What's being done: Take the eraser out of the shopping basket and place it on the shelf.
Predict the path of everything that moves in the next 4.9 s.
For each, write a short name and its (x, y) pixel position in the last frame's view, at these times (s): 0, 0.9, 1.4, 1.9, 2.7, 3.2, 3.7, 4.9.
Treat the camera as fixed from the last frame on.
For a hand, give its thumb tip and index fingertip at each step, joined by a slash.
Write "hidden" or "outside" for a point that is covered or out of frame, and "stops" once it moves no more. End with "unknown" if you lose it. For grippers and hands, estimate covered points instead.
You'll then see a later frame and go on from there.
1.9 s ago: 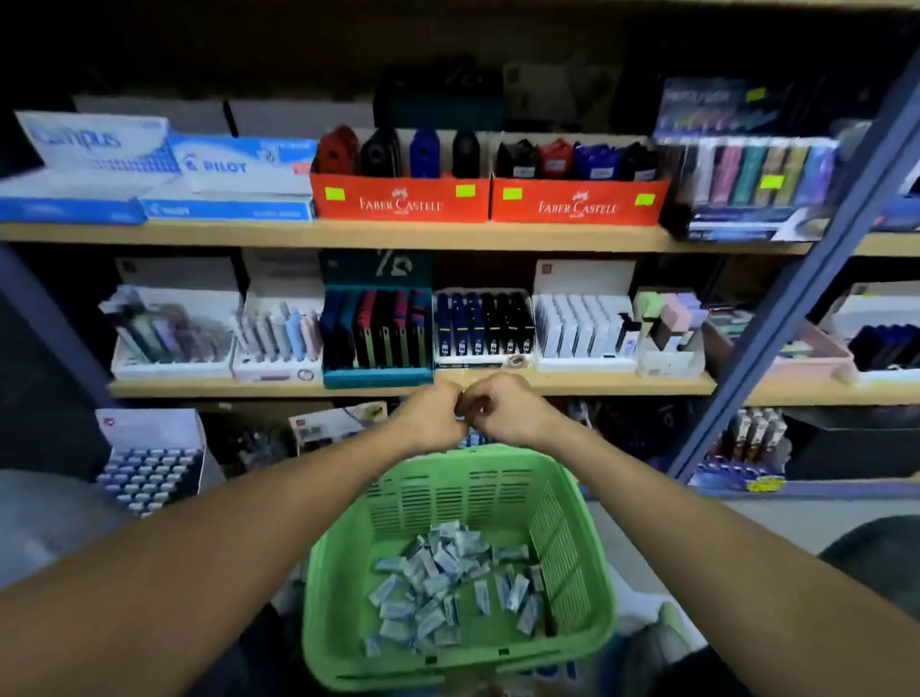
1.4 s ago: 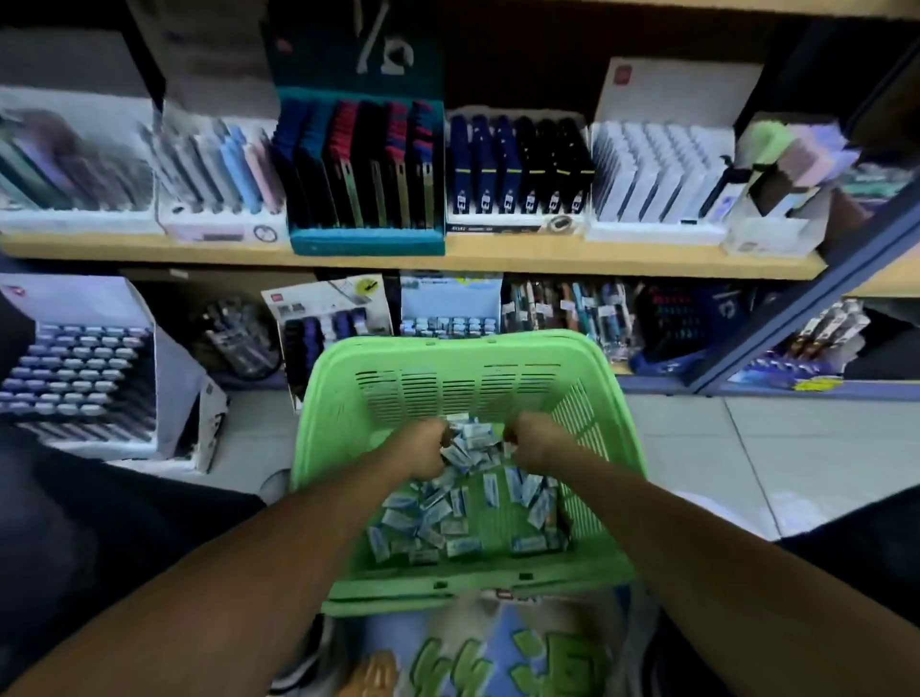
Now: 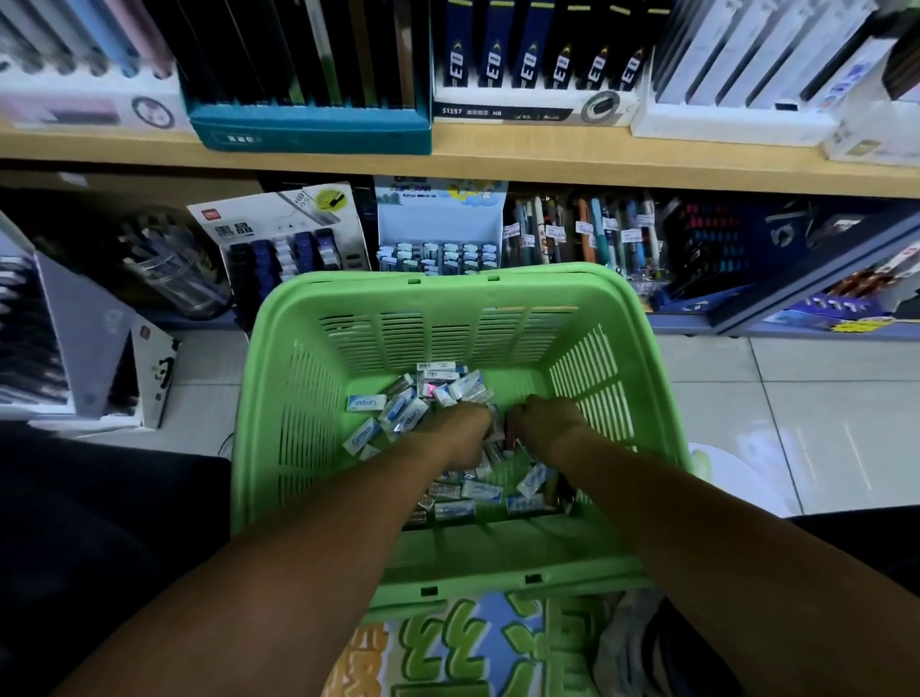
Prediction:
left hand: (459, 442)/(474, 445) (486, 454)/(489, 447) (494, 455)/(491, 457) (498, 441)/(491, 450) (479, 415)/(490, 415) (470, 417)/(465, 417) (466, 418)/(466, 419) (467, 430)/(467, 428)
right hand: (529, 438)/(515, 422) (553, 473)/(534, 448) (557, 514)/(538, 467) (534, 473)/(524, 454) (502, 418)/(506, 413) (523, 474)/(514, 449) (499, 478)/(507, 463) (487, 457)/(491, 450)

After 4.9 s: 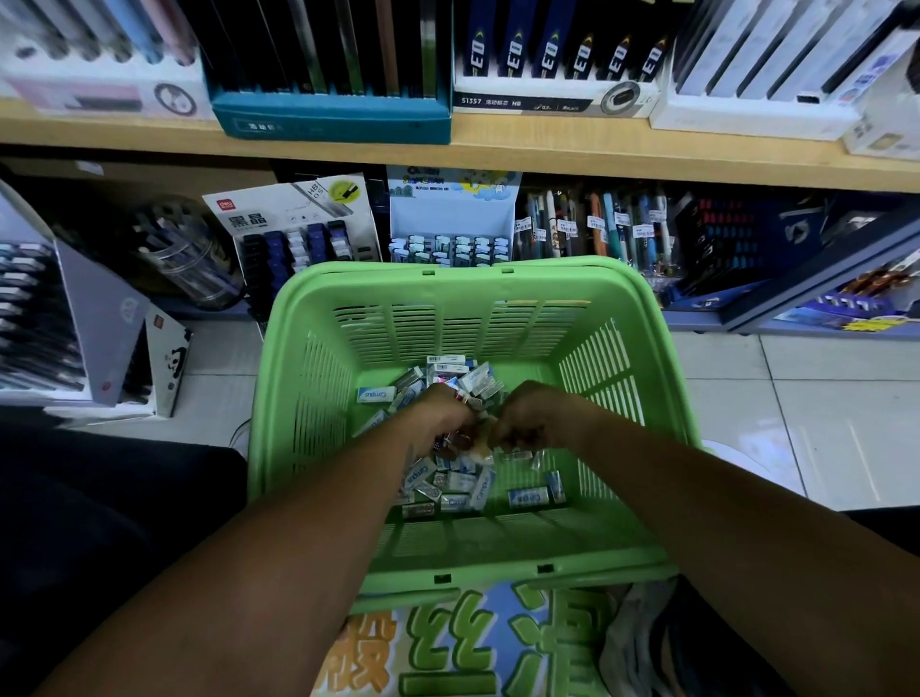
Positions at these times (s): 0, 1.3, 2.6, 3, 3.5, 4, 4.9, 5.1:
pink lead refill tube: hidden (533, 373) outside outside outside outside (752, 307) (737, 310)
magenta lead refill tube: hidden hidden hidden outside outside outside (672, 364) (689, 353)
gold lead refill tube: hidden hidden hidden hidden outside outside (752, 290) (737, 295)
purple lead refill tube: hidden (461, 396) outside outside outside (900, 127) hidden hidden
left hand: (478, 422)/(477, 421) (495, 379)/(502, 377) outside outside outside outside (751, 319)/(737, 308) (735, 321)/(723, 308)
right hand: (497, 450)/(502, 442) (535, 362)/(524, 341) outside outside outside outside (691, 362)/(688, 349) (661, 359)/(661, 345)

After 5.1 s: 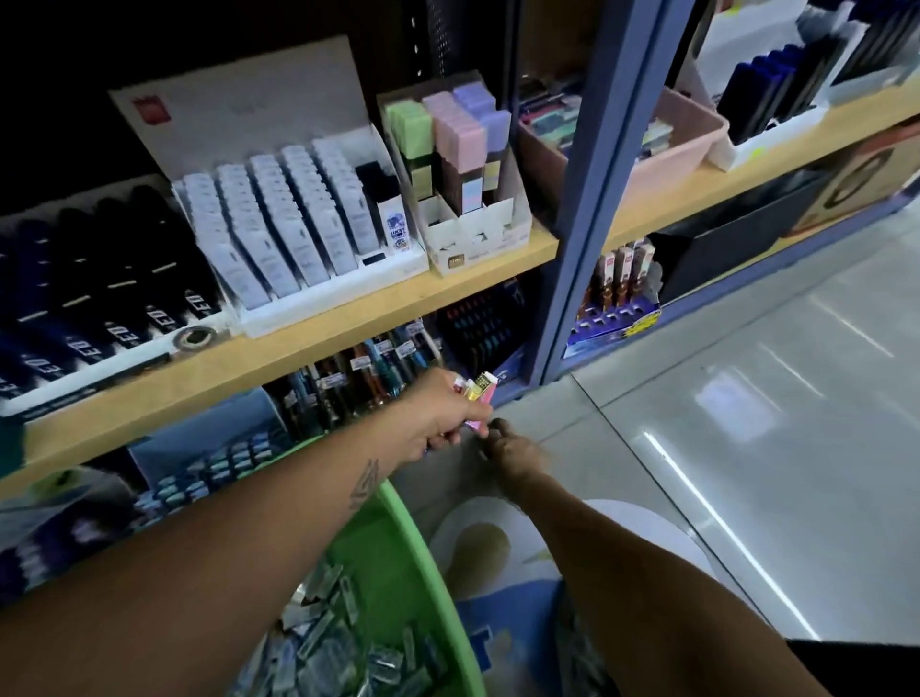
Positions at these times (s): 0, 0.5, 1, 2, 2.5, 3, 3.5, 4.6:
pink lead refill tube: (482, 402) (445, 374) hidden hidden hidden hidden hidden hidden
magenta lead refill tube: (489, 442) (483, 411) (440, 315) hidden hidden hidden hidden hidden
gold lead refill tube: (474, 389) (433, 372) (414, 244) hidden outside outside hidden outside
purple lead refill tube: hidden hidden (363, 392) hidden hidden hidden hidden outside
left hand: (482, 415)/(472, 404) (445, 409)/(430, 392) (442, 316)/(453, 322) unknown
right hand: (485, 447)/(484, 430) (483, 408)/(485, 411) (462, 278)/(462, 244) unknown

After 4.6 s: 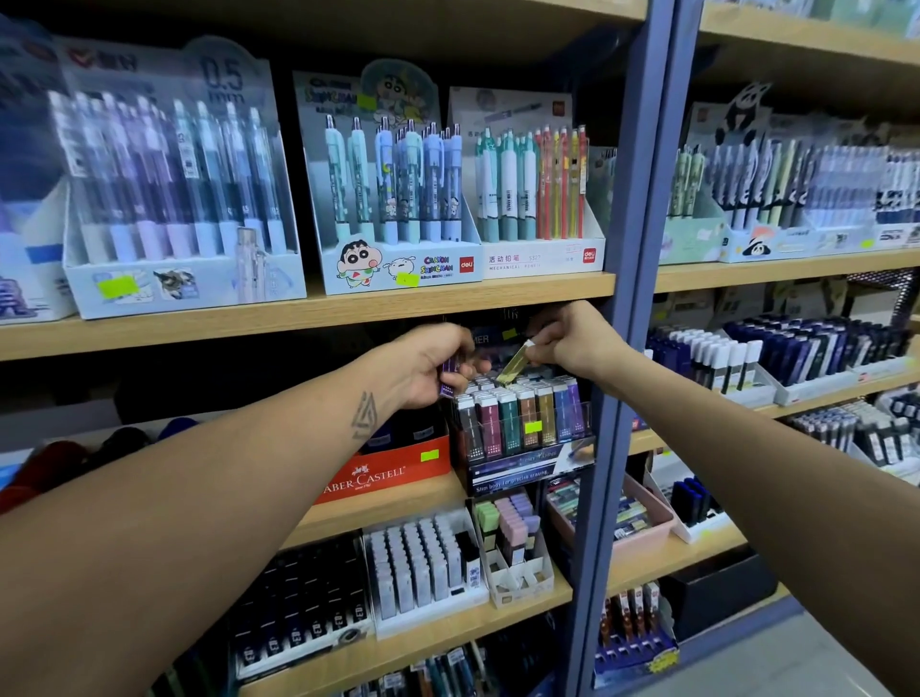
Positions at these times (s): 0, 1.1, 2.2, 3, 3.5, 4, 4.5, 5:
pink lead refill tube: hidden hidden hidden (448, 374) (480, 344) (496, 372) hidden hidden
copper lead refill tube: hidden (485, 346) (508, 356) (505, 383) hidden hidden hidden hidden
purple lead refill tube: (447, 378) (428, 396) hidden hidden (419, 399) (426, 390) (439, 374) (522, 366)
left hand: (469, 356)/(475, 357) (471, 370)/(473, 367) (482, 344)/(485, 349) (467, 351)/(465, 360) (472, 362)/(465, 354) (443, 365)/(454, 364) (458, 321)/(471, 348) (483, 342)/(500, 347)
right hand: (531, 358)/(533, 347) (501, 344)/(499, 336) (514, 359)/(505, 343) (520, 375)/(504, 377) (485, 345)/(484, 340) (493, 380)/(493, 368) (463, 353)/(457, 343) (545, 348)/(545, 349)

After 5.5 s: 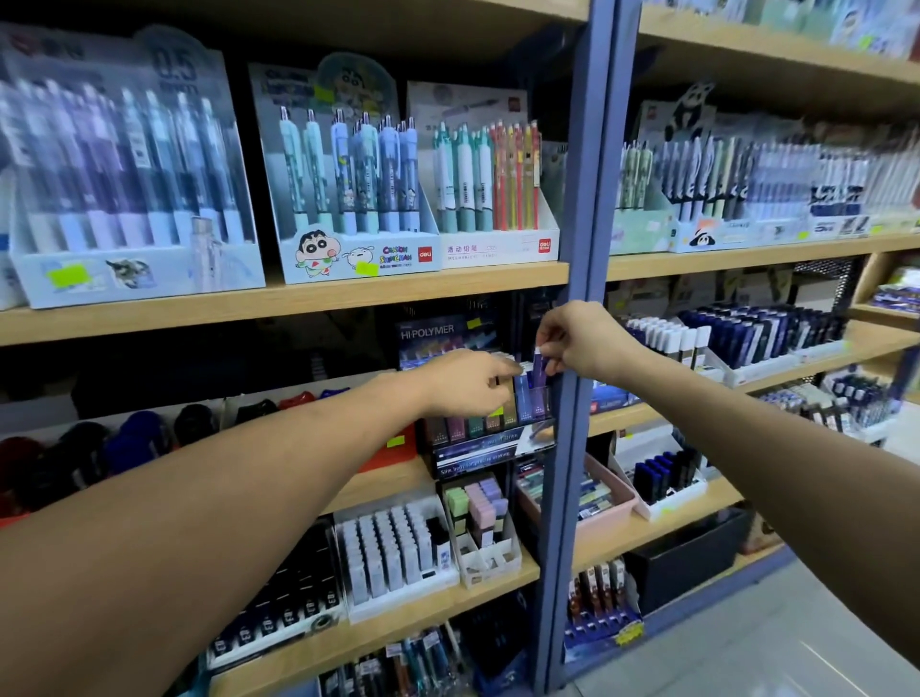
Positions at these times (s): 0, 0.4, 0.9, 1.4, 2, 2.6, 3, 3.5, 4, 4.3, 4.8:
purple lead refill tube: (539, 369) (537, 390) hidden hidden hidden hidden hidden hidden hidden hidden hidden
maroon lead refill tube: hidden hidden hidden hidden outside outside outside outside outside outside (310, 695)
left hand: (500, 384)/(523, 365) (479, 371)/(496, 355) (287, 673)/(304, 669) outside outside outside outside outside outside outside outside
right hand: (552, 345)/(549, 351) (535, 341)/(513, 344) (347, 665)/(323, 668) outside outside outside outside outside outside outside outside

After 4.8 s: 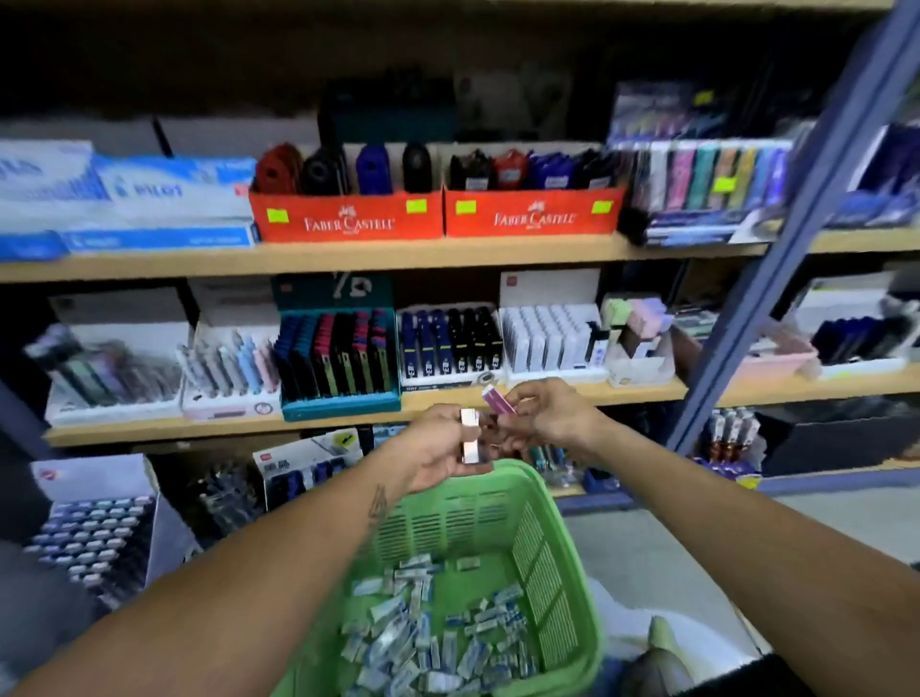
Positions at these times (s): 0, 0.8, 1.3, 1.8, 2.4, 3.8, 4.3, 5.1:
maroon lead refill tube: (497, 402) (633, 155) (616, 123) (593, 104) (599, 107) (607, 110) (682, 122) (821, 128)
dark grey lead refill tube: (497, 445) (664, 175) (708, 116) (693, 128) (677, 127) (664, 156) hidden hidden
grey lead refill tube with white side: (470, 435) (638, 183) (631, 169) (609, 151) (616, 136) (626, 132) (682, 111) (788, 72)
left hand: (483, 433)/(495, 426) (679, 131)/(695, 139) (654, 115)/(672, 142) (634, 129)/(638, 141) (627, 125)/(634, 122) (641, 110)/(646, 117) (716, 161)/(727, 149) (786, 91)/(778, 99)
right hand: (498, 428)/(499, 419) (683, 146)/(678, 150) (711, 112)/(700, 109) (705, 110)/(716, 87) (695, 114)/(686, 88) (712, 153)/(660, 121) (705, 110)/(700, 95) (861, 108)/(861, 95)

